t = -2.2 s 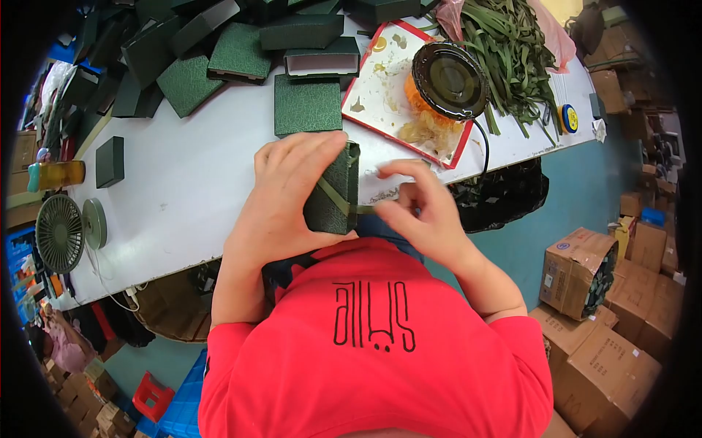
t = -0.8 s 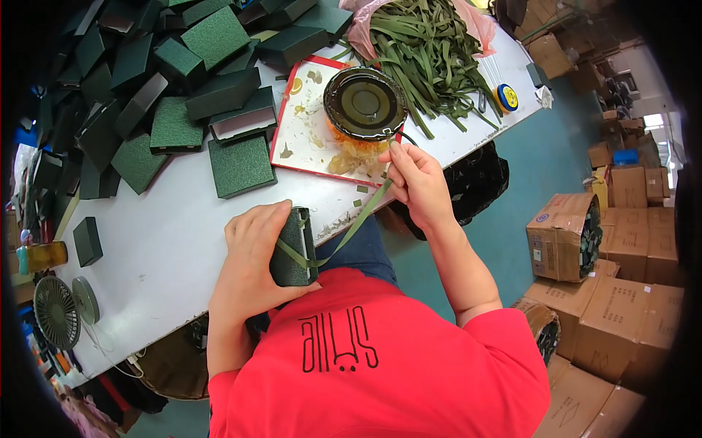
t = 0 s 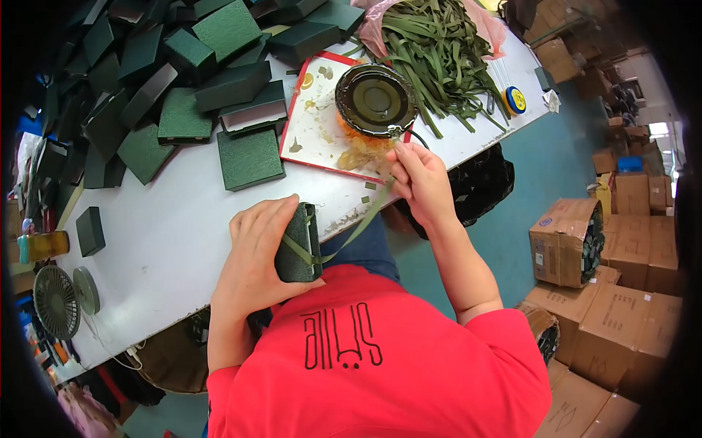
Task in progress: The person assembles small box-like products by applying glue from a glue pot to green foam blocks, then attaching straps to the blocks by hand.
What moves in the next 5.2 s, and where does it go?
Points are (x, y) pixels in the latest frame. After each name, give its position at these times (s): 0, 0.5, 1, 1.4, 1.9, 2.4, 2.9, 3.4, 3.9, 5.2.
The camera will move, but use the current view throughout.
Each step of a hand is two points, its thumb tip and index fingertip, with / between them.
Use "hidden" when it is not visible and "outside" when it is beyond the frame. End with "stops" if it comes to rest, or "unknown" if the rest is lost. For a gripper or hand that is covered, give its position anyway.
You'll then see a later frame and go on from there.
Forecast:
dark green box sleeve: (298, 243) (298, 257) (298, 260) (301, 265) (290, 255) (286, 260) (179, 256) (149, 285) stops
green ribbon strap: (364, 221) (358, 283) (360, 288) (333, 279) (349, 253) (341, 260) (199, 199) (156, 211) stops
dark green box sleeve: (251, 158) (251, 158) (251, 158) (251, 158) (251, 158) (251, 158) (251, 158) (257, 157) (247, 199) (263, 209)
green ribbon strap: hidden hidden hidden hidden hidden hidden hidden hidden (434, 178) (384, 184)
left hand: (312, 283)/(295, 198) (319, 299)/(304, 201) (315, 300)/(313, 208) (312, 297)/(324, 219) (311, 289)/(300, 203) (308, 293)/(298, 213) (198, 268)/(166, 231) (270, 194)/(249, 149) (264, 234)/(235, 174) (272, 243)/(259, 176)
right hand: (398, 144)/(386, 160) (334, 230)/(343, 253) (324, 232)/(341, 254) (325, 236)/(335, 255) (338, 212)/(330, 230) (318, 226)/(320, 242) (396, 177)/(394, 176) (430, 132)/(439, 136) (445, 202)/(444, 207) (398, 136)/(399, 148)

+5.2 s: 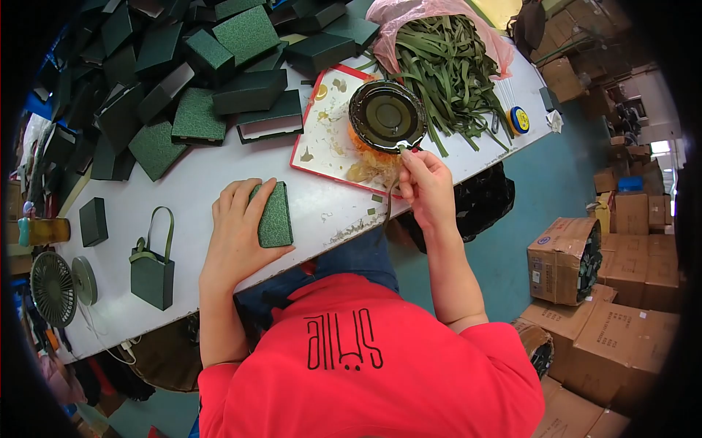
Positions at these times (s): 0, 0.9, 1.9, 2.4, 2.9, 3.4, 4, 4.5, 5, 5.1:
dark green box sleeve: (272, 215) (294, 238) (289, 225) (271, 235) (271, 233) (308, 237) (300, 237) (307, 251) (311, 259) (313, 260)
green ribbon strap: (391, 197) (318, 254) (322, 241) (364, 227) (356, 224) (374, 227) (374, 233) (362, 280) (368, 281) (362, 279)
left hand: (279, 248)/(271, 182) (306, 272)/(300, 196) (308, 256)/(282, 175) (294, 271)/(249, 185) (290, 270)/(250, 188) (321, 275)/(302, 191) (316, 274)/(294, 191) (320, 287)/(307, 197) (319, 288)/(318, 210) (317, 286)/(321, 214)
right hand: (407, 151)/(407, 163) (321, 255)/(332, 261) (341, 262)/(337, 275) (406, 203)/(384, 194) (422, 183)/(407, 181) (410, 154)/(399, 166) (407, 166)/(399, 179) (338, 230)/(342, 244) (335, 236)/(351, 249) (335, 237)/(351, 250)

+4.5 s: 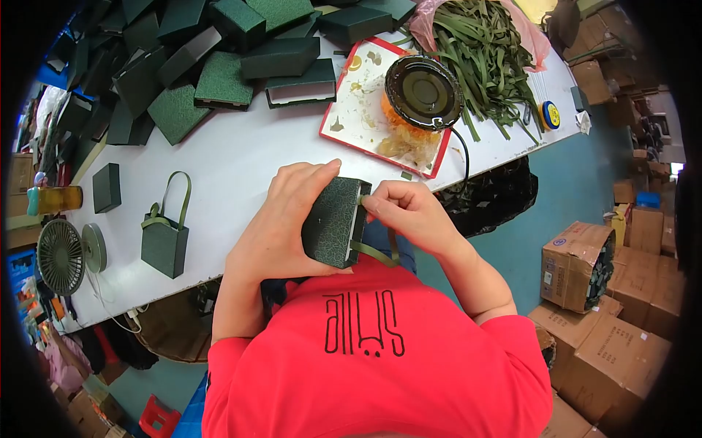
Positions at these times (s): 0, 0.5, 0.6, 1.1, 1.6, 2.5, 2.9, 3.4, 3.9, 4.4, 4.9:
dark green box sleeve: (335, 222) (338, 231) (340, 233) (333, 224) (284, 189) (228, 179) (259, 187) (258, 184) (264, 187) stops
green ribbon strap: (388, 258) (393, 261) (387, 257) (384, 239) (344, 159) (285, 186) (260, 198) (256, 195) (265, 199) (263, 202) (262, 204)
green ribbon strap: hidden hidden hidden hidden hidden (467, 117) (471, 119) (477, 144) (446, 147) (438, 162) (437, 165)
left hand: (343, 262)/(340, 164) (341, 264)/(350, 179) (340, 261)/(353, 184) (339, 258)/(342, 173) (302, 224)/(288, 156) (248, 203)/(230, 207) (277, 222)/(270, 167) (280, 214)/(262, 157) (285, 218)/(272, 162) (281, 222)/(265, 156) (277, 225)/(259, 155)
right hand: (368, 203)/(370, 219) (363, 210)/(378, 225) (363, 211)/(378, 226) (368, 197)/(363, 211) (440, 166)/(433, 162) (477, 134)/(483, 136) (486, 132)/(485, 130) (494, 168)/(489, 148) (450, 154)/(442, 152) (446, 132)/(440, 141) (444, 131)/(443, 143)

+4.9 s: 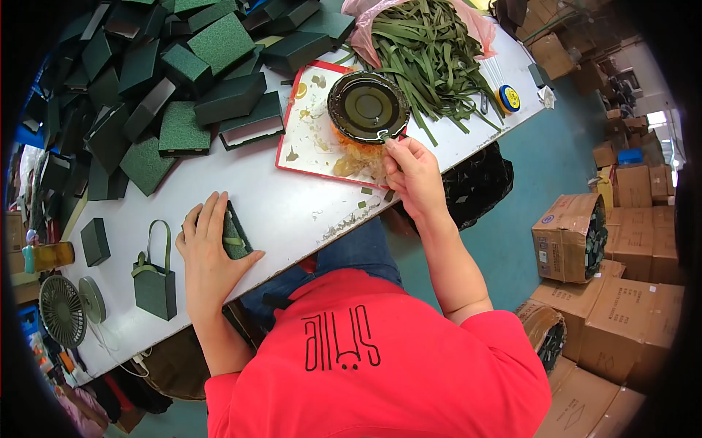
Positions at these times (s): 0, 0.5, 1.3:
dark green box sleeve: (231, 230) (265, 236) (286, 244)
green ribbon strap: (234, 241) (260, 252) (288, 260)
green ribbon strap: (391, 175) (318, 242) hidden
left hand: (252, 258)/(223, 197) (293, 274)/(262, 192) (306, 280)/(293, 207)
right hand: (391, 141)/(393, 153) (324, 244)/(328, 251) (300, 262)/(311, 272)

